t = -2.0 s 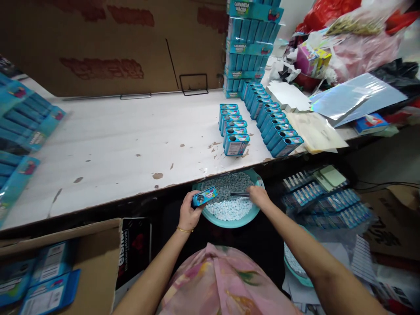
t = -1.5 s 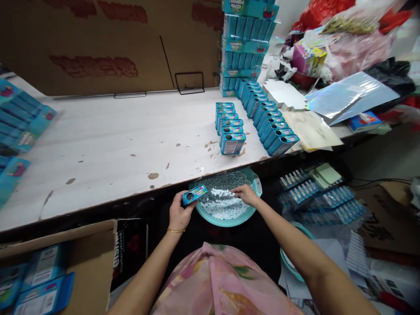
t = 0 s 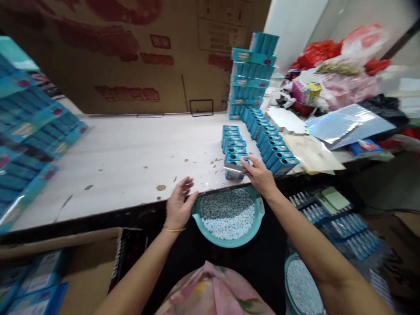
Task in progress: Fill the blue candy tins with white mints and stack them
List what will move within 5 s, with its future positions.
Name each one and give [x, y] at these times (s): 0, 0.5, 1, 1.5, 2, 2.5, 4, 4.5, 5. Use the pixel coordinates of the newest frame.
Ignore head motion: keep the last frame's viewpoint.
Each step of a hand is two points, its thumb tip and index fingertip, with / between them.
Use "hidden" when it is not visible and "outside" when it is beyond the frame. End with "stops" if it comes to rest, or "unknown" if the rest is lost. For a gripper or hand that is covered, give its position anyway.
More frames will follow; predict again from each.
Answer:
metal scoop: [235, 171] [237, 205] [231, 208] [235, 212] [241, 210] [225, 208] [235, 206] [225, 215] [229, 203]
blue candy tin: hidden outside outside outside [162, 251] [186, 226] [214, 209] [209, 207] [213, 207]
left hand: [197, 191]/[188, 177] [72, 305]/[36, 314] outside outside/[100, 300] [150, 259]/[157, 238] [185, 228]/[184, 220] [210, 220]/[209, 206] [205, 220]/[202, 206] [209, 214]/[210, 202]
right hand: [249, 171]/[243, 160] [238, 215]/[235, 207] [231, 219]/[230, 212] [241, 220]/[240, 214] [251, 212]/[247, 208] [224, 213]/[221, 208] [249, 209]/[244, 205] [222, 218]/[220, 219] [242, 207]/[235, 201]

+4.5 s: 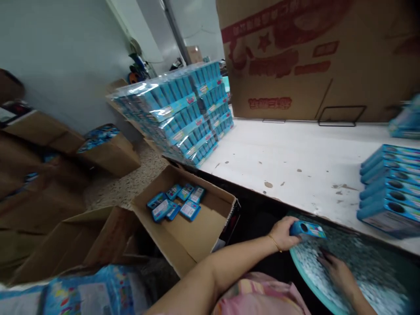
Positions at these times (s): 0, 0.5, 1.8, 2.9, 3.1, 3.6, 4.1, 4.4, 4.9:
metal scoop: [324, 255] [350, 248] [328, 246] [351, 272] [321, 248] [351, 249] [345, 245] [346, 244] [367, 262]
blue candy tin: [307, 230] [312, 233] [294, 219] [303, 226] [297, 221] [306, 227] [312, 235] [310, 234] [306, 231]
left hand: [302, 241]/[301, 223] [308, 238]/[313, 227] [297, 228]/[293, 215] [300, 232]/[304, 222] [298, 227]/[296, 215] [305, 233]/[307, 221] [308, 240]/[316, 231] [307, 238]/[312, 228] [304, 236]/[307, 225]
right hand: [317, 253]/[312, 252] [380, 272]/[364, 254] [339, 263]/[334, 250] [372, 285]/[361, 277] [320, 255]/[317, 246] [378, 273]/[366, 257] [370, 262]/[361, 258] [374, 264]/[365, 260] [395, 287]/[386, 272]

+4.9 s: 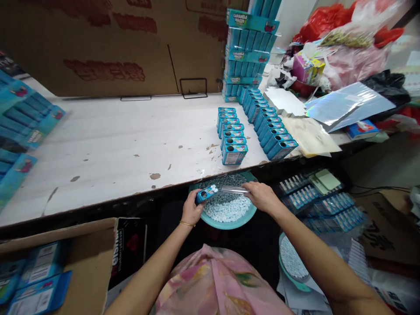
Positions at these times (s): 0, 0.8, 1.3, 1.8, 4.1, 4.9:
metal scoop: [234, 190] [225, 194] [221, 192] [236, 187] [232, 88] [226, 203]
blue candy tin: [234, 155] [234, 155] [234, 155] [234, 155] [240, 118] [242, 120]
blue candy tin: [206, 194] [200, 192] [209, 197] [206, 194] [240, 123] [242, 128]
row of blue candy tins: [230, 127] [230, 127] [230, 127] [230, 127] [236, 105] [237, 105]
left hand: [204, 201]/[203, 191] [199, 199]/[196, 191] [205, 203]/[208, 192] [198, 204]/[204, 192] [241, 131]/[229, 110] [34, 303]/outside
right hand: [245, 194]/[242, 189] [236, 199]/[231, 194] [233, 195]/[231, 197] [249, 192]/[244, 186] [235, 94]/[232, 89] [231, 212]/[232, 210]

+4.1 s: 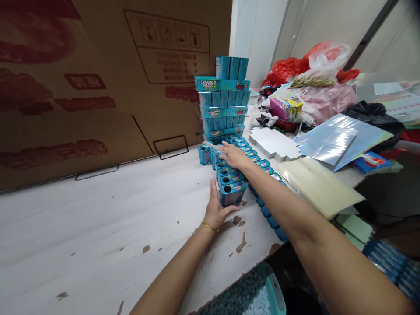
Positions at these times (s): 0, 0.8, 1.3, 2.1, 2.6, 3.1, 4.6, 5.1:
metal scoop: [215, 149] outside outside outside hidden hidden outside outside
right hand: [219, 155]/[215, 148] outside outside outside unknown

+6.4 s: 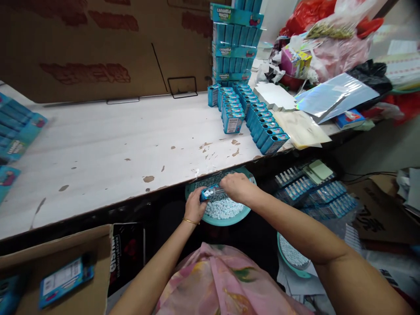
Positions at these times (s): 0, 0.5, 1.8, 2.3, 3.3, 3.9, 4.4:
metal scoop: [216, 188] [219, 196] [234, 190] [216, 195] [222, 189] [218, 197] [216, 192]
blue candy tin: [209, 193] [193, 193] [199, 194] [190, 193] [205, 195] [192, 194] [207, 196]
left hand: [206, 199]/[207, 189] [196, 197]/[191, 189] [200, 199]/[197, 190] [194, 198]/[187, 190] [205, 201]/[204, 191] [193, 200]/[188, 192] [203, 201]/[203, 190]
right hand: [229, 185]/[226, 187] [225, 198]/[221, 199] [246, 188]/[240, 189] [225, 196]/[220, 195] [238, 187]/[233, 189] [227, 198]/[223, 198] [228, 191]/[225, 195]

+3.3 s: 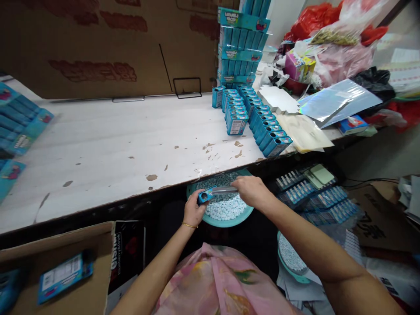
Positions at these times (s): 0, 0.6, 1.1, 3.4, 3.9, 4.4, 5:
metal scoop: [224, 190] [219, 198] [218, 192] [223, 182] [233, 190] [224, 192] [219, 198]
blue candy tin: [207, 196] [194, 194] [208, 196] [240, 131] stops
blue candy tin: [66, 275] [66, 275] [66, 275] [39, 276] [64, 263] [118, 237] [189, 204]
left hand: [207, 201]/[206, 191] [194, 201]/[190, 192] [205, 202]/[205, 191] [86, 262]/[55, 263] unknown
right hand: [241, 189]/[235, 191] [229, 199]/[224, 199] [231, 192]/[227, 196] [225, 192]/[223, 183] [242, 192]/[237, 191] [232, 197]/[227, 198] [224, 202]/[220, 203]

